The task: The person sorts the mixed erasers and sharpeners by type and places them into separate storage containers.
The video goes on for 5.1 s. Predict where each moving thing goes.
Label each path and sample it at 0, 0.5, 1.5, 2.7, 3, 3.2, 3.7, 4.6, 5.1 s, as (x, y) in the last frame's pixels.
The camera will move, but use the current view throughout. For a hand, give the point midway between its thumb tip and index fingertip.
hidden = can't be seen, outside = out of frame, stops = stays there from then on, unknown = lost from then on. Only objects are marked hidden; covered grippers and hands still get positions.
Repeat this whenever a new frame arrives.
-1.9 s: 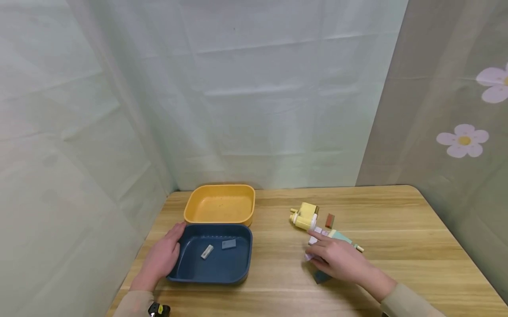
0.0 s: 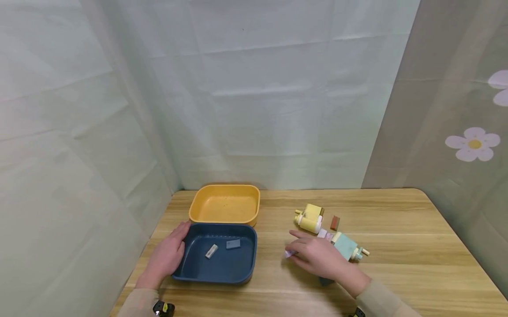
small pink eraser: (289, 254) (277, 251) (260, 246) (240, 248) (239, 247) (238, 247) (238, 249) (241, 250) (243, 250)
right hand: (282, 255) (270, 254) (252, 247) (232, 248) stops

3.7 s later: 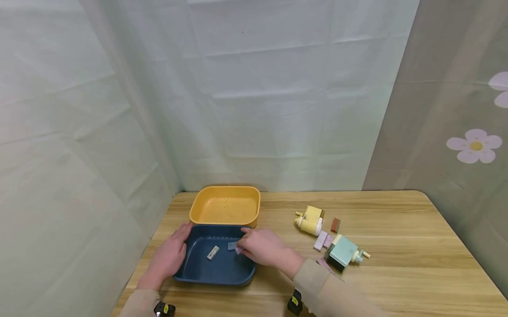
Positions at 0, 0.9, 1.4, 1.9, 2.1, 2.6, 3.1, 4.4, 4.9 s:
right hand: (229, 251) (230, 252) (232, 249) (240, 243) (242, 242) (250, 237) (268, 237) (302, 257) (308, 268)

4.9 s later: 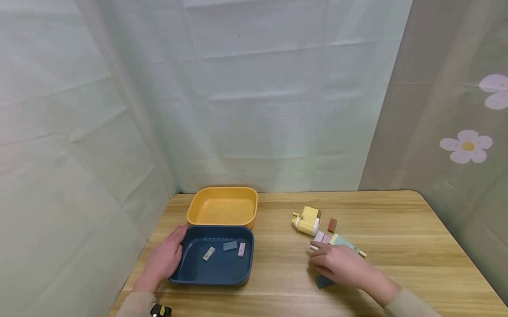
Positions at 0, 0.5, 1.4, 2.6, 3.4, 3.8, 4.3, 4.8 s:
dark blue eraser: (324, 282) (324, 282) (324, 282) (320, 282) (314, 274) (306, 266) (299, 258) (295, 250)
right hand: (306, 268) (311, 273) (312, 280) (311, 281) (306, 275) (297, 267) (290, 261) (285, 253)

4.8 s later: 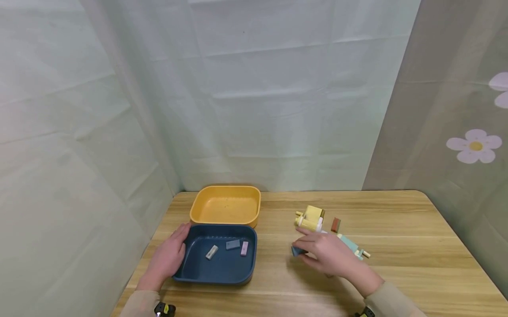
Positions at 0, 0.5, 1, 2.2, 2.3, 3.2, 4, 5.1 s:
dark blue eraser: (298, 250) (296, 243) (296, 239) (272, 242) (269, 242) (254, 249) (238, 256) (229, 260)
right hand: (288, 252) (285, 246) (284, 242) (260, 244) (257, 244) (241, 250) (226, 258) (217, 256)

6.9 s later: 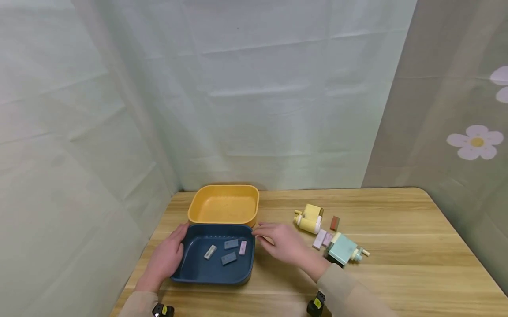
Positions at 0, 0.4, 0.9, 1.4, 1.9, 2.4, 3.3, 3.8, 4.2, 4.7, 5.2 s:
right hand: (246, 237) (261, 239) (280, 246) (295, 256) (304, 260) (311, 263) (320, 265) stops

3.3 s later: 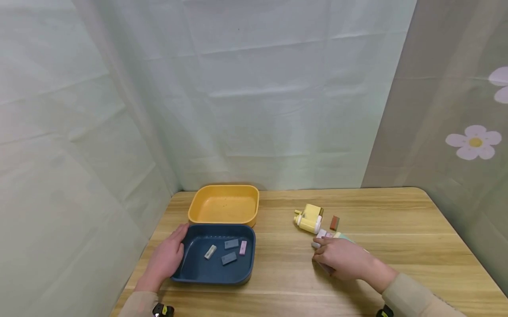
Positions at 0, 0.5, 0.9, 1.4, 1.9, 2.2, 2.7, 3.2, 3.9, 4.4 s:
long mauve eraser: (328, 269) (327, 268) (327, 268) (327, 268) (327, 269) (327, 269) (325, 268) (313, 263) (293, 255) (270, 251)
right hand: (320, 265) (320, 265) (320, 264) (320, 265) (320, 265) (319, 265) (315, 264) (310, 261) (281, 249) (261, 251)

